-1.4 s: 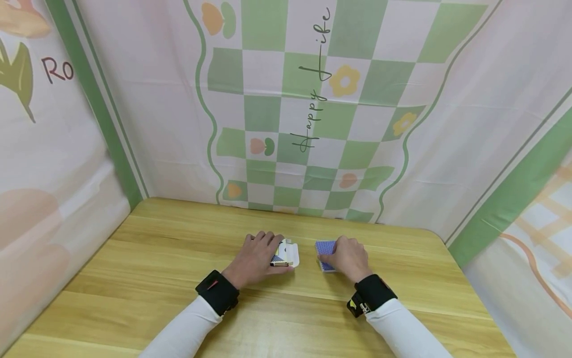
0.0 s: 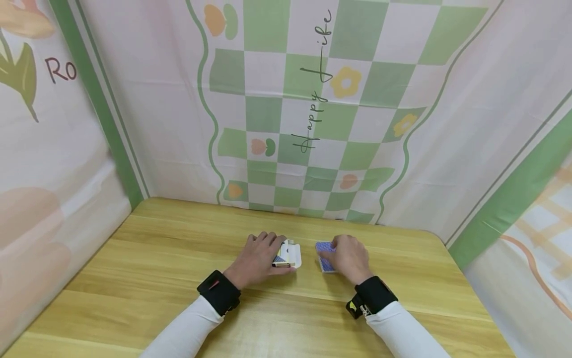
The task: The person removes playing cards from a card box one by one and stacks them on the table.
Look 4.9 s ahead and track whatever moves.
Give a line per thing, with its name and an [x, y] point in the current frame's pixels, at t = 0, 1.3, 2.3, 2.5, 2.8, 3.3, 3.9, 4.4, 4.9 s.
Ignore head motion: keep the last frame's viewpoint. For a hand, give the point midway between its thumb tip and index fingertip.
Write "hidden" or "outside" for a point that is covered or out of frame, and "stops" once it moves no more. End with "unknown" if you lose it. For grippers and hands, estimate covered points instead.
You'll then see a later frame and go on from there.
blue-backed playing card: hidden [299, 255] [302, 253] [304, 253] [307, 254] [309, 257] [322, 253] [334, 243] [332, 250]
right hand: [334, 253] [308, 254] [319, 245] [315, 248] [309, 260] [312, 264] [327, 258] [340, 248] [338, 255]

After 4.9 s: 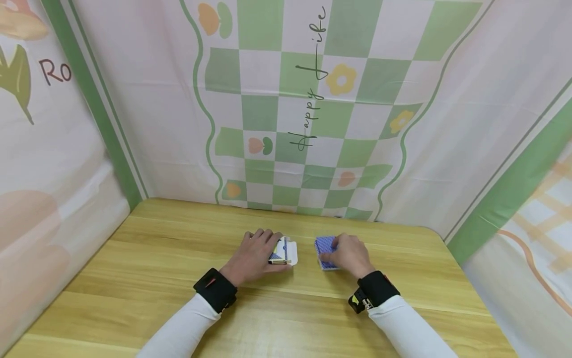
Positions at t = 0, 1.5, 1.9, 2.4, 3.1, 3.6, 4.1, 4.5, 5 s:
blue-backed playing card: [327, 248] [329, 260] stops
left hand: [294, 253] [295, 253] [295, 254] [301, 255] [307, 256] [303, 254] stops
right hand: [336, 253] [335, 258] [335, 258] [314, 244] [310, 253] [314, 252] [320, 250] [321, 250] [311, 253]

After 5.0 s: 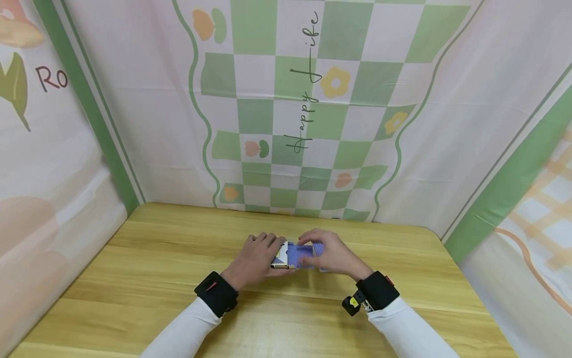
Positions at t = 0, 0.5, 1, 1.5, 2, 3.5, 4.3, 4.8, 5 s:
blue-backed playing card: [300, 256] [303, 258] [309, 258] [321, 245] [320, 247] [317, 258] stops
right hand: [309, 255] [307, 265] [321, 262] [334, 249] [334, 256] [334, 256] [305, 253] stops

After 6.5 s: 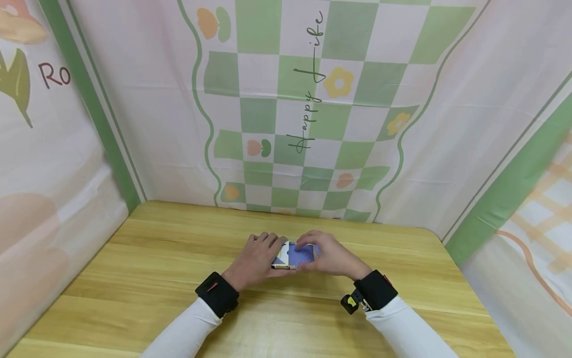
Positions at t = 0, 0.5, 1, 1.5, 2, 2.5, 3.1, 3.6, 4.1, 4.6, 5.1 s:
blue-backed playing card: [301, 256] [301, 257] [312, 257] [326, 246] [324, 250] [323, 250] stops
right hand: [306, 261] [307, 264] [321, 262] [332, 250] [334, 257] [334, 257] [333, 256] [333, 255] [335, 256] [334, 255] [309, 254]

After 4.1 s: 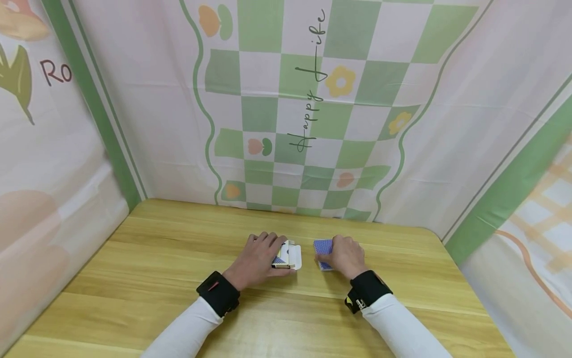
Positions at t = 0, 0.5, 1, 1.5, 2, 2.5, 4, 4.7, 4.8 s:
blue-backed playing card: hidden hidden hidden hidden [298, 255] [301, 254] [306, 258] [321, 245] [324, 243]
right hand: [335, 255] [334, 254] [309, 253] [307, 256] [310, 256] [319, 252] [312, 263] [331, 248] [334, 246]

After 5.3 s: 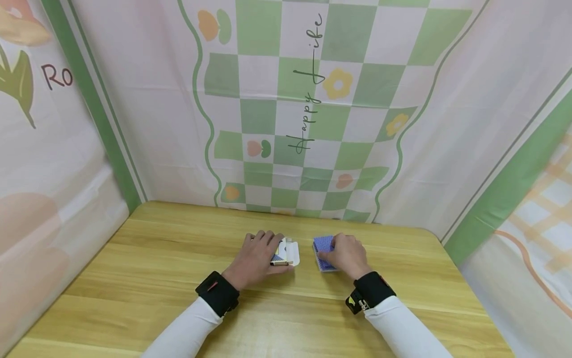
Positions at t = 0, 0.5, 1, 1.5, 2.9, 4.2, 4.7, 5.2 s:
right hand: [336, 254] [335, 257] [334, 257] [334, 257] [310, 249] [316, 251] [312, 254] [309, 260]

